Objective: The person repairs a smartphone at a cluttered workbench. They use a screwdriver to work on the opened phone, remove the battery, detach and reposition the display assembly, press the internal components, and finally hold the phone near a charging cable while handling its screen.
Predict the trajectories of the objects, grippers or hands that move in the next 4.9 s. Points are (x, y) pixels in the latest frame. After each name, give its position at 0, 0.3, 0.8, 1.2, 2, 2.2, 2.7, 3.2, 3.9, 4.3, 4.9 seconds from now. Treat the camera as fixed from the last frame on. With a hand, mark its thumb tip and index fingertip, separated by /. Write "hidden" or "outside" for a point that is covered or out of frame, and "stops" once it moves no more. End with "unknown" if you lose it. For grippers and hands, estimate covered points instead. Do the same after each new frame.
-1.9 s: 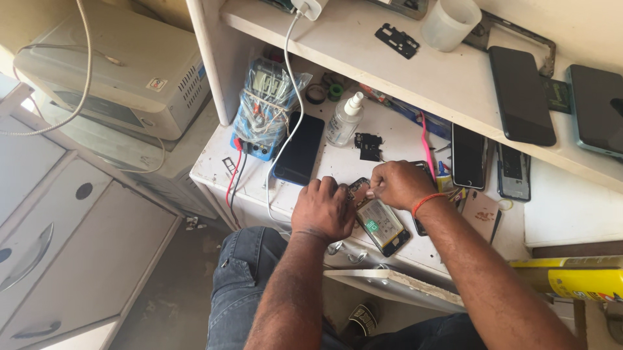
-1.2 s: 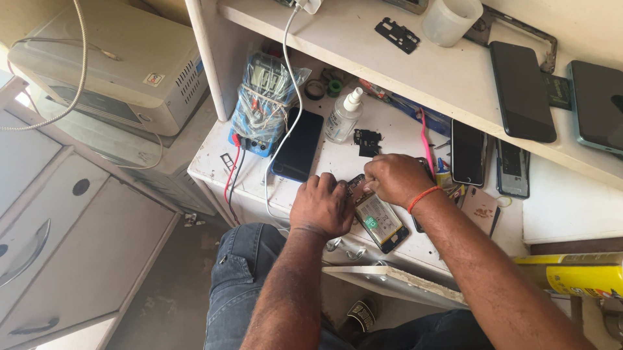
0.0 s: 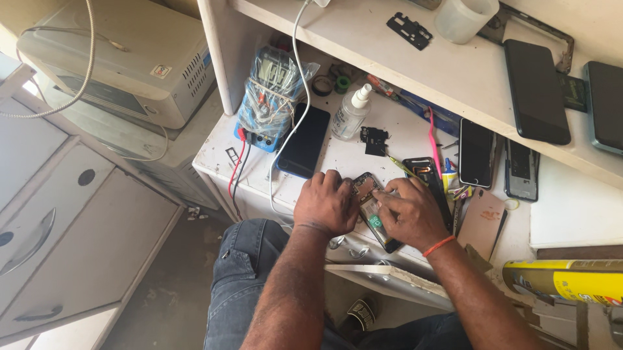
left hand: (355, 201)/(347, 187) (356, 200)/(347, 187) (356, 201)/(348, 188) (352, 200)/(348, 188) (348, 204)/(347, 167) (354, 207)/(349, 170) (358, 199)/(345, 166) (366, 205)/(348, 169) (368, 205)/(351, 168) stops
right hand: (381, 205)/(374, 196) (382, 206)/(376, 197) (366, 206)/(374, 203) (382, 219)/(388, 203) (375, 220)/(382, 202) (384, 218)/(387, 203) (382, 214)/(380, 210) (381, 202)/(378, 203) stops

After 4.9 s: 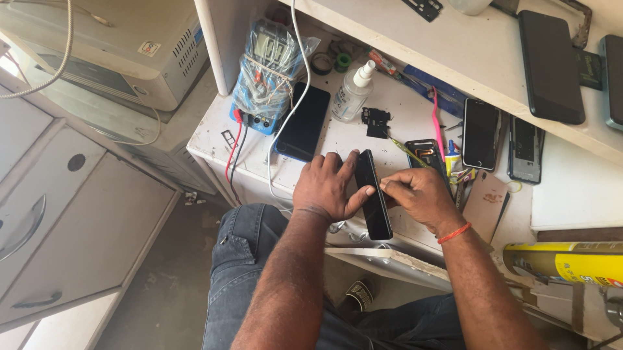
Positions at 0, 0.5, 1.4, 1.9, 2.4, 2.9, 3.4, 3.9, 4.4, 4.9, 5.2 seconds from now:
right hand: (385, 185)/(379, 187) (386, 184)/(381, 186) (385, 184)/(380, 186) (385, 184)/(380, 185) (384, 184)/(379, 186) (384, 184)/(379, 187) (384, 185)/(379, 187) (381, 184)/(378, 186) (379, 184)/(375, 187) (370, 230)/(379, 191) (370, 221)/(380, 190)

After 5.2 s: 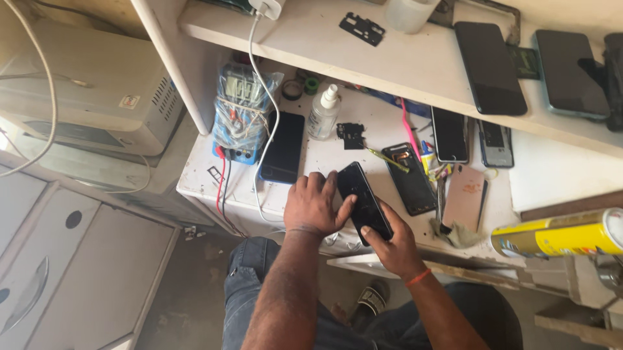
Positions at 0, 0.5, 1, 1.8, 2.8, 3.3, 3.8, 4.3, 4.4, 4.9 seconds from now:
opened smartphone with exposed battery: (364, 203) (364, 201) (361, 201) (356, 198) (273, 221) outside outside outside outside outside
left hand: (353, 199)/(332, 171) (349, 195)/(331, 176) (342, 194)/(330, 178) (335, 189)/(330, 177) (294, 218)/(286, 196) outside outside outside outside outside
right hand: (364, 228)/(369, 197) (363, 228)/(369, 198) (360, 228)/(366, 199) (353, 221)/(362, 192) (309, 266)/(302, 227) (116, 255)/(82, 231) (147, 128)/(137, 113) (113, 98)/(115, 84) (121, 97)/(131, 87) (88, 95)/(105, 88)

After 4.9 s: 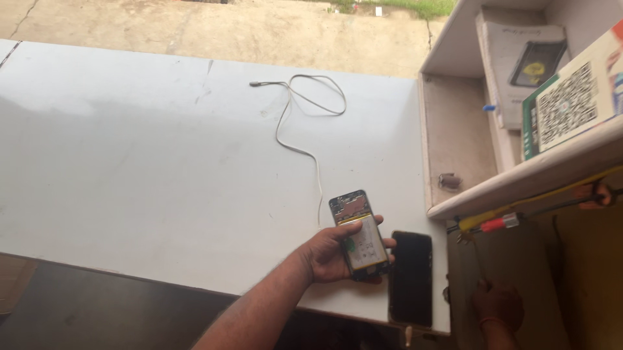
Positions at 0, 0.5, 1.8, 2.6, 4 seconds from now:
opened smartphone with exposed battery: (359, 234) (370, 245) (356, 247) (358, 239) (361, 235)
left hand: (360, 220)/(381, 219) (375, 234)/(393, 234) (360, 236)/(372, 240) (363, 236)/(372, 244) (369, 240)/(382, 240)
right hand: (474, 266)/(484, 270) outside (376, 299)/(375, 294) (376, 285)/(384, 275) (390, 285)/(379, 290)

